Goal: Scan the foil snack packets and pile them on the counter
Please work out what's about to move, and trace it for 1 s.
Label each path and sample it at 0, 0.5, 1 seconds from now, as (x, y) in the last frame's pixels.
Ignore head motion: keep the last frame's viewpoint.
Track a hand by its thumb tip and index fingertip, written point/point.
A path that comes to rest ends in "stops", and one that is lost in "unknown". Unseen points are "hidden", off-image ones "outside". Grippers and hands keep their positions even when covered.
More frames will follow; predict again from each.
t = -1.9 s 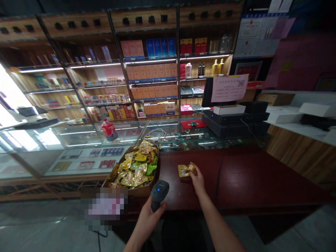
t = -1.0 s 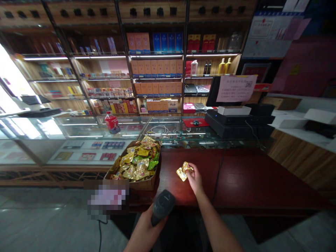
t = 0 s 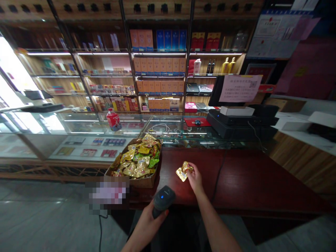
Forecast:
handheld barcode scanner: (164, 200) (168, 194) (170, 191)
left hand: (167, 210)/(168, 202) (171, 203)/(172, 200) (175, 199)/(173, 197)

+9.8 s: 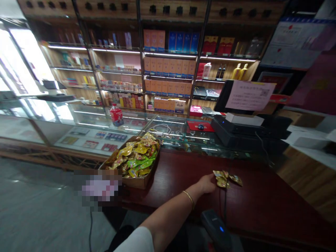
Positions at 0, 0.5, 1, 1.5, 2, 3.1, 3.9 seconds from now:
handheld barcode scanner: hidden hidden (196, 216) (196, 194) (201, 191) (195, 193) (196, 193)
green foil snack packet: hidden hidden (163, 173) (174, 176) (175, 176) (165, 177) (161, 179)

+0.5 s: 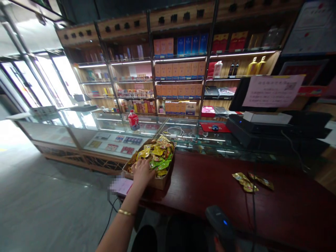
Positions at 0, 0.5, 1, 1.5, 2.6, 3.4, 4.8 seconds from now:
handheld barcode scanner: hidden (218, 219) (216, 197) (221, 194) (216, 196) (216, 196) (213, 198)
green foil snack packet: hidden (180, 173) (191, 177) (192, 178) (183, 178) (178, 179) (175, 177)
left hand: (154, 168)/(152, 161) (170, 181)/(176, 177) (179, 182)/(181, 176) (190, 184)/(185, 175) (183, 174)/(179, 169) (180, 175)/(177, 164) (177, 172)/(177, 165)

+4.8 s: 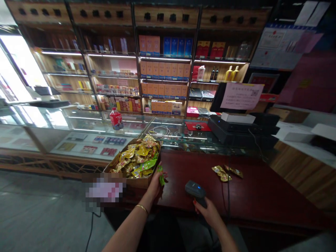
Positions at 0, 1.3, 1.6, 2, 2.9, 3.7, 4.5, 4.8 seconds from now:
handheld barcode scanner: (196, 192) (204, 188) (203, 189) (201, 190) (199, 191) (196, 193) (210, 191) (208, 191)
green foil snack packet: (161, 176) (183, 180) (217, 170) stops
green foil snack packet: (149, 165) (149, 165) (149, 165) (151, 164) hidden (164, 173) (208, 170) (208, 170)
left hand: (163, 171)/(163, 164) (184, 176)/(181, 171) (194, 172)/(192, 163) (145, 171)/(149, 161) unknown
right hand: (193, 201)/(194, 203) (201, 196)/(196, 196) (200, 198)/(197, 198) (198, 198)/(195, 198) (196, 199)/(194, 198) (195, 202)/(193, 203) (206, 199)/(202, 197) (204, 198)/(201, 196)

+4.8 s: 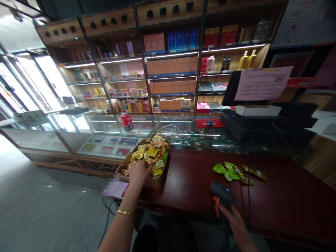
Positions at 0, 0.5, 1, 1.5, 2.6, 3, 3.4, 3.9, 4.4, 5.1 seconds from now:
handheld barcode scanner: (222, 194) (221, 193) (219, 193) (207, 198) (203, 191) (212, 187) (225, 190) (231, 193) (235, 195) (231, 194)
yellow foil snack packet: (156, 171) (154, 165) (185, 182) (184, 179) (182, 180) (180, 180) (210, 173) (241, 169) (252, 172) (252, 172)
left hand: (153, 165)/(150, 165) (152, 170)/(151, 162) (183, 190)/(185, 177) (179, 185)/(178, 173) (178, 182)/(177, 171) (180, 179)/(177, 170) (215, 179)/(210, 165) (246, 174)/(245, 165) unknown
right hand: (218, 202)/(214, 199) (217, 202)/(213, 200) (215, 202)/(211, 200) (205, 209)/(205, 208) (205, 202)/(201, 196) (210, 196)/(209, 196) (221, 197)/(217, 194) (225, 198)/(220, 195) (226, 201)/(222, 198) (224, 199)/(222, 195)

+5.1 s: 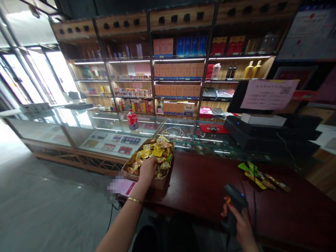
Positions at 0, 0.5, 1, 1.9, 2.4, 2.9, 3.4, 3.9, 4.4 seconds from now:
handheld barcode scanner: (236, 200) (228, 196) (213, 205) (216, 206) (224, 206) (237, 213) (209, 199) (215, 209) (216, 216)
gold foil snack packet: (159, 161) (186, 192) (186, 191) (188, 189) (207, 184) (252, 189) stops
gold foil snack packet: hidden hidden hidden hidden hidden hidden (165, 166) (184, 188) (183, 186)
left hand: (155, 163)/(159, 160) (183, 200)/(189, 200) (183, 200)/(189, 203) (183, 199)/(189, 203) (205, 197)/(209, 200) (217, 179)/(225, 176) (160, 170)/(165, 161) (182, 193)/(188, 191) (176, 197)/(183, 187)
right hand: (228, 204)/(226, 200) (223, 203)/(220, 200) (211, 215)/(211, 220) (215, 216)/(217, 228) (222, 216)/(221, 222) (234, 224)/(234, 234) (206, 209)/(205, 212) (213, 220)/(214, 229) (213, 228)/(211, 230)

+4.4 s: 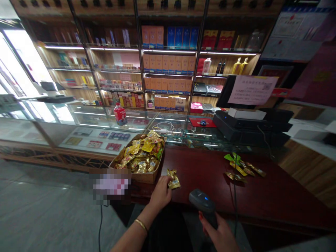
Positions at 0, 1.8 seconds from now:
gold foil snack packet: (173, 179) (233, 172)
left hand: (167, 190)/(173, 180) (153, 162)/(152, 158)

